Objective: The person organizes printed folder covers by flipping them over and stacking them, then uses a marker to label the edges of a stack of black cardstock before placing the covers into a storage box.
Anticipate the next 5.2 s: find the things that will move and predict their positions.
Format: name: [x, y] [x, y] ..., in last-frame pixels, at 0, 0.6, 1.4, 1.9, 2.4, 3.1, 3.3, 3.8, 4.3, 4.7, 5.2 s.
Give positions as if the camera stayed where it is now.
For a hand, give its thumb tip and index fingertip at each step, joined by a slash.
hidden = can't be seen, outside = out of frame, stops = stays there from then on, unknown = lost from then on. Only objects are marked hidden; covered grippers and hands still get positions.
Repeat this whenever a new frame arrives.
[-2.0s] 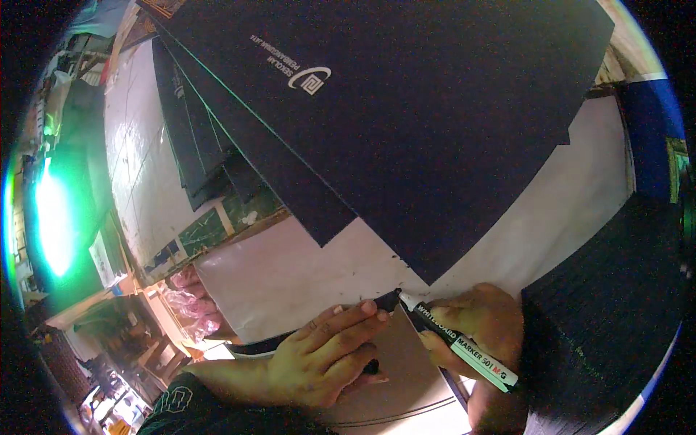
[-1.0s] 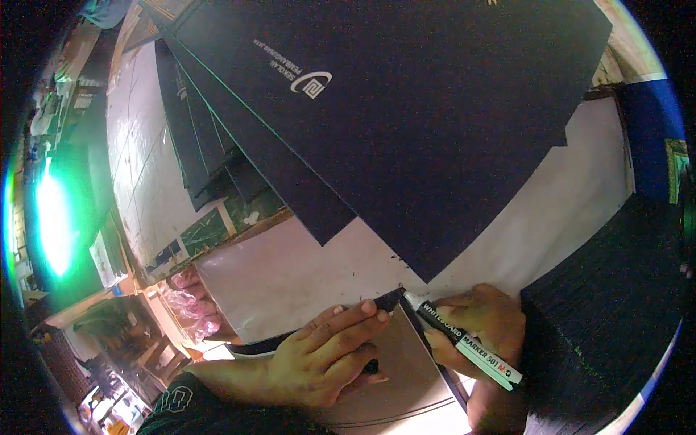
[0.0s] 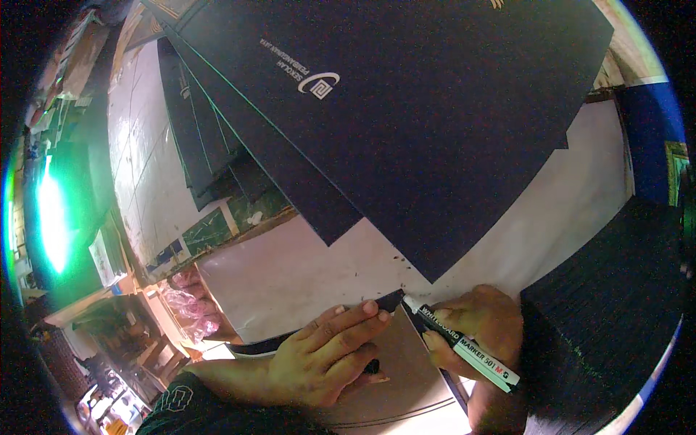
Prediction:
black and white whiteboard marker: [460, 341] [456, 342] [456, 308] outside outside [189, 132] [197, 138] [145, 164] stops
black marker cap: [372, 366] [370, 366] [363, 340] [332, 417] outside [152, 144] [153, 152] [138, 158] [123, 166] stops
navy folder cover with grey board lining: [389, 391] [389, 391] [389, 391] [389, 391] [389, 391] [389, 391] [378, 382] outside [608, 365] [619, 357] [620, 377]
bunch of navy printed folder covers: [409, 111] [409, 111] [409, 111] [409, 111] [409, 111] [409, 111] [409, 111] [409, 111] [409, 111] [409, 111] [397, 22]
left hand: [373, 373]/[365, 349] [374, 372]/[364, 348] [376, 342]/[371, 323] [338, 419]/[351, 400] outside [158, 145]/[166, 128] [165, 153]/[164, 120] [132, 193]/[108, 138] [262, 330]/[266, 300] [143, 99]/[152, 65] outside
right hand: [428, 339]/[432, 320] [418, 332]/[431, 324] [432, 298]/[442, 286] outside outside [281, 398]/[348, 411] [301, 399]/[357, 412] outside unknown

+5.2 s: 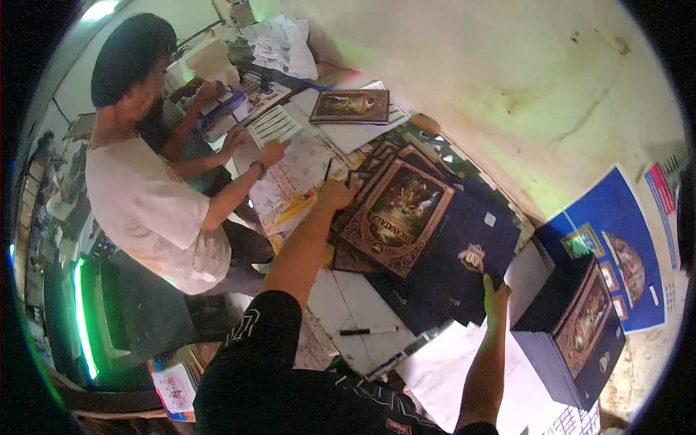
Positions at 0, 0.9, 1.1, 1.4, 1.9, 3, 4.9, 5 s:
bunch of navy printed folder covers: [430, 234] [426, 252] [424, 250] [430, 240] [441, 244] [501, 434] [590, 334] [597, 346]
left hand: [360, 182]/[337, 190] [372, 188]/[363, 188] [374, 195]/[364, 179] [386, 192]/[368, 168] [380, 209]/[378, 181] [453, 388]/[481, 349] [589, 279]/[564, 263] [595, 282]/[571, 271]
right hand: [482, 276]/[503, 275] [486, 289]/[500, 274] [487, 293]/[491, 282] [492, 288]/[490, 281] [494, 299]/[508, 287] outside [610, 364]/[604, 366] [612, 382]/[604, 369]

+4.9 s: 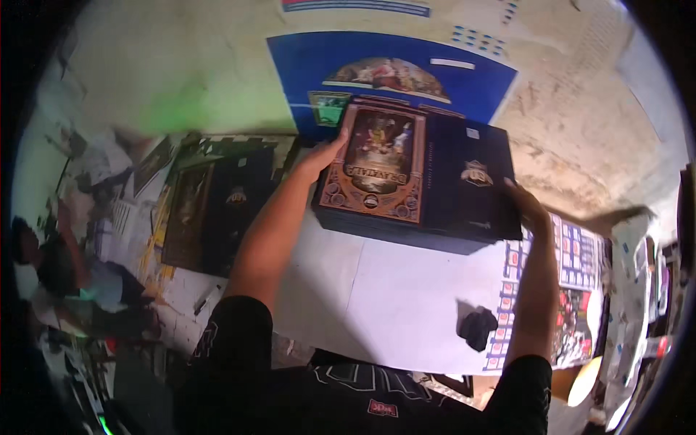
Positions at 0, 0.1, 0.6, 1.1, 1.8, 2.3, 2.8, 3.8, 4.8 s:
black and white whiteboard marker: [206, 298] [206, 298] [206, 298] [206, 298] [206, 298] [206, 298] [206, 298] [292, 283] [300, 232]
black marker cap: [198, 310] [198, 310] [198, 310] [198, 310] [198, 310] [198, 310] [198, 310] [275, 292] hidden
left hand: [347, 129]/[334, 139] [334, 126]/[337, 139] [301, 159]/[336, 157] [309, 152]/[336, 158] [296, 184]/[327, 172] [266, 203]/[294, 188] [197, 296]/[190, 287] [281, 303]/[290, 295] [235, 332]/[232, 330]
right hand: [501, 176]/[504, 183] [526, 189]/[505, 186] [544, 226]/[522, 206] [542, 213]/[513, 198] [538, 236]/[530, 224] [551, 249]/[534, 227] [547, 244]/[553, 235] [310, 281]/[304, 285] [327, 233]/[329, 227]

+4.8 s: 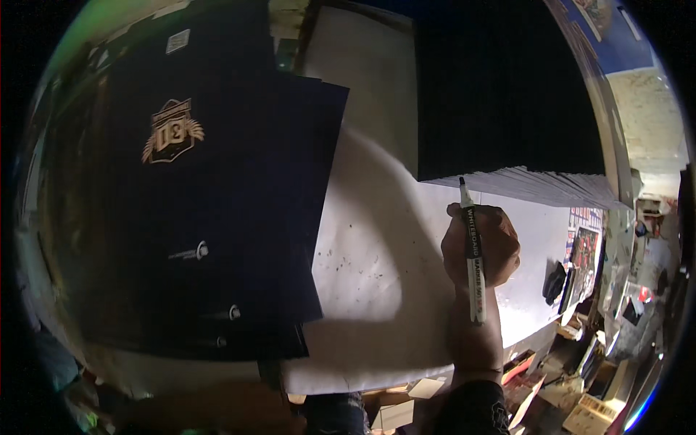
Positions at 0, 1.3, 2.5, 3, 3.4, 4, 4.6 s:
black and white whiteboard marker: [473, 250] [433, 196] [426, 196] [398, 181] [399, 189] [400, 192] [402, 186]
left hand: outside/[275, 422] outside/[297, 408] stops
right hand: [453, 209]/[478, 203] [452, 207]/[465, 202] [451, 209]/[463, 201] [448, 205]/[464, 200] [455, 212]/[470, 211] [453, 214]/[467, 209] [456, 210]/[467, 206]

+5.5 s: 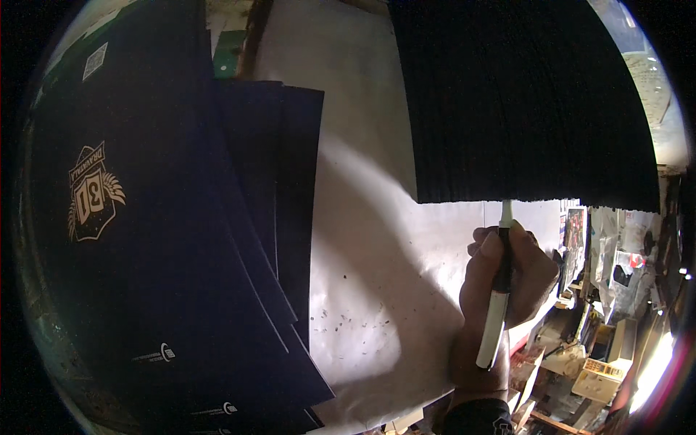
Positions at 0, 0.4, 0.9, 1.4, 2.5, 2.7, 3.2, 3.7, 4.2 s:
black and white whiteboard marker: [500, 286] [503, 286] [498, 288] [506, 295] [481, 262] [508, 270] [488, 257] stops
right hand: [480, 232]/[492, 233] [483, 233]/[508, 227] [484, 235]/[501, 226] [488, 238]/[504, 231] [473, 237]/[500, 237] [479, 235]/[504, 239] [462, 237]/[501, 231] [476, 229]/[497, 233] [472, 234]/[495, 231]

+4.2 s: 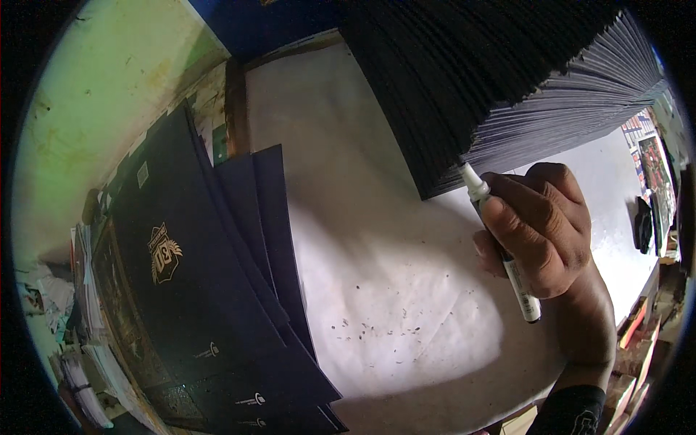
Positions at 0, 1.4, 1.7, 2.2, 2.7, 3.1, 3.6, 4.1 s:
black and white whiteboard marker: [501, 243] [512, 250] [514, 249] [513, 244] [512, 247] [488, 257] [469, 277] [497, 279]
left hand: outside outside outside outside outside outside outside [167, 419]/[168, 404]
right hand: [474, 217]/[485, 204] [483, 233]/[511, 203] [482, 229]/[513, 190] [482, 224]/[508, 185] [479, 224]/[507, 188] [461, 249]/[449, 259] [462, 282]/[448, 252] [507, 277]/[481, 245]

